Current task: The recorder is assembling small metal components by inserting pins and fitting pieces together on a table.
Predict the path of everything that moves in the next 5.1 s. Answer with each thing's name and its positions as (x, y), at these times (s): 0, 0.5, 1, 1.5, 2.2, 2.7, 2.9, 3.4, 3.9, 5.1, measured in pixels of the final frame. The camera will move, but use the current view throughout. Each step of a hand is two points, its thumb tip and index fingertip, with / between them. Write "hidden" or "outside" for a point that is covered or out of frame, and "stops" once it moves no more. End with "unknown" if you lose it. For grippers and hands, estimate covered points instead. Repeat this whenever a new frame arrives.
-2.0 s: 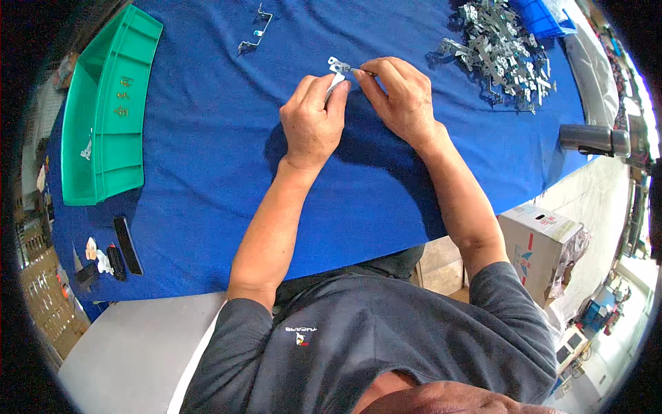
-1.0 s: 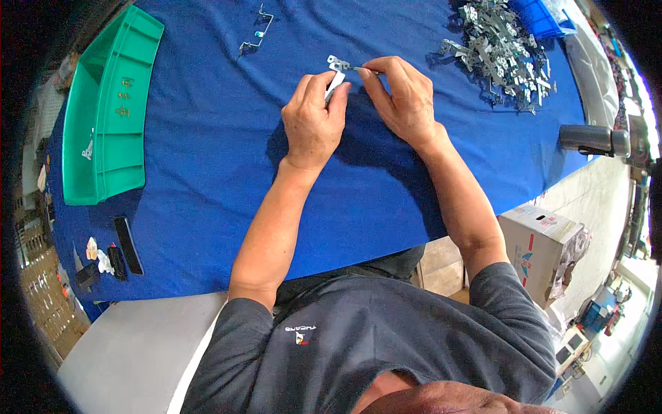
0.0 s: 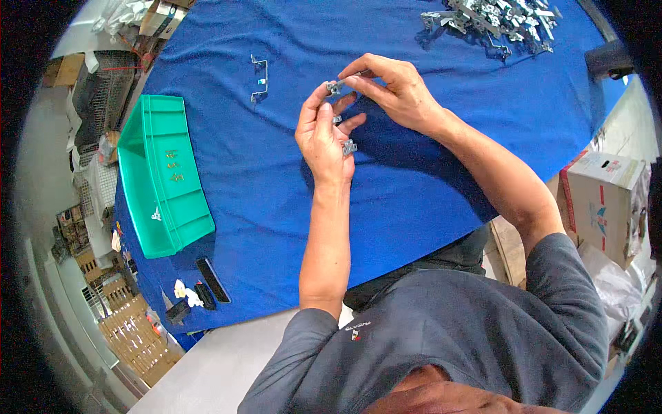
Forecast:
right hand: (352, 80)/(349, 75) (351, 86)/(349, 79) (353, 83)/(351, 78) (352, 88)/(353, 82) (352, 85)/(361, 83) (351, 90)/(357, 86) (350, 88)/(356, 83) (352, 85)/(358, 84) (350, 90)/(354, 81) (349, 93)/(349, 81)

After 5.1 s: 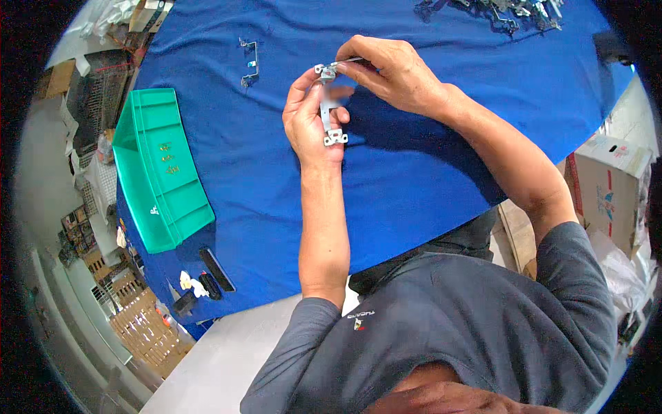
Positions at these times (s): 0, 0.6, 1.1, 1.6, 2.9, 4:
silver metal bracket: (328, 106) (336, 103) (339, 105) (345, 101) (345, 84) (336, 90)
thin metal pin tool: (350, 61) (348, 62) (341, 69) hidden (343, 67) (357, 35)
left hand: (314, 84)/(319, 69) (327, 82)/(323, 66) (329, 83)/(328, 67) (334, 81)/(335, 64) (333, 77)/(336, 56) (318, 74)/(324, 56)
right hand: (344, 69)/(343, 57) (346, 67)/(347, 59) (347, 67)/(356, 61) (345, 66)/(353, 59) (356, 43)/(360, 40) (372, 36)/(373, 30)

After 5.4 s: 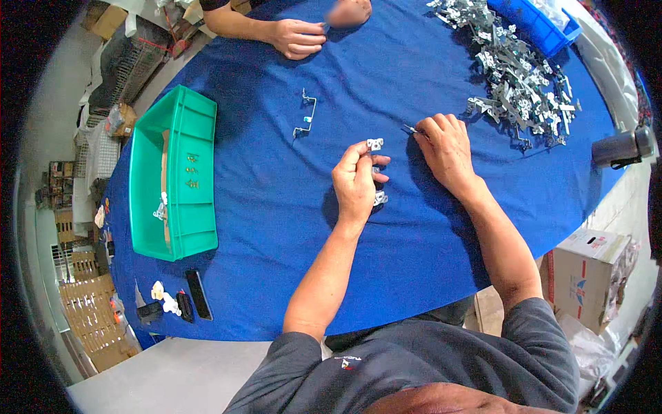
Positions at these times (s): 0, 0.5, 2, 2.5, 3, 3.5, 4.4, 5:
silver metal bracket: (375, 172) hidden (365, 168) stops
thin metal pin tool: (414, 130) (412, 129) (384, 142) (384, 142) (384, 142) hidden hidden hidden
second silver metal bracket: hidden hidden (318, 20) (311, 6) stops
right hand: (419, 136)/(421, 130) (423, 135)/(424, 128) (312, 43)/(313, 36) (394, 132)/(392, 129) (391, 139)/(390, 135) stops

